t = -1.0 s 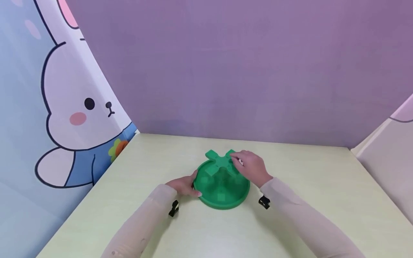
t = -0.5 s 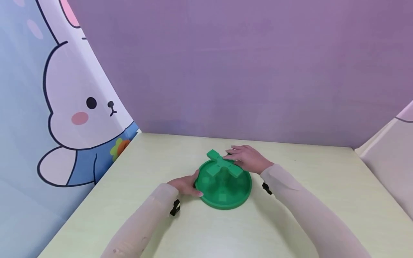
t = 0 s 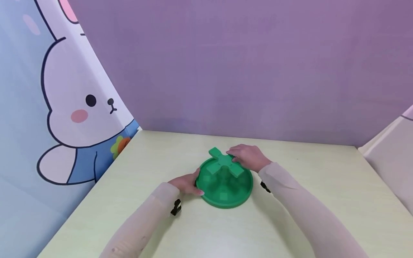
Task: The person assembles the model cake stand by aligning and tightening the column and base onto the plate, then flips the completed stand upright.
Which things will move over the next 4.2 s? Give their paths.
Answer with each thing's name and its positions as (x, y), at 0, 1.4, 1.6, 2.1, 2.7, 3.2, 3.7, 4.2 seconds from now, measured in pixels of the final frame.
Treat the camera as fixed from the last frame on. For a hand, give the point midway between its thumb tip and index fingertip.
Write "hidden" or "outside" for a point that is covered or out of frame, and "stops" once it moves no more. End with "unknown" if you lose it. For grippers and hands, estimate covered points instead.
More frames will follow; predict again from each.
left hand: (201, 180) (197, 173) (198, 174) (200, 174) (196, 172) (198, 169) (196, 171) (194, 170)
right hand: (228, 158) (250, 173) (250, 177) (248, 182) (250, 174) stops

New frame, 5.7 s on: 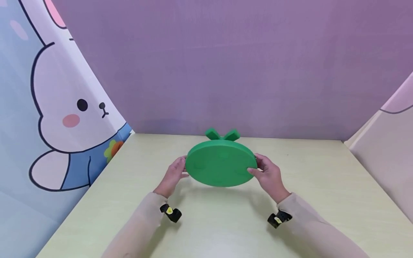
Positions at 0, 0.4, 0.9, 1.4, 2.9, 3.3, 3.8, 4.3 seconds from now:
left hand: (186, 158) (186, 161) (190, 161) (189, 160) (193, 158) stops

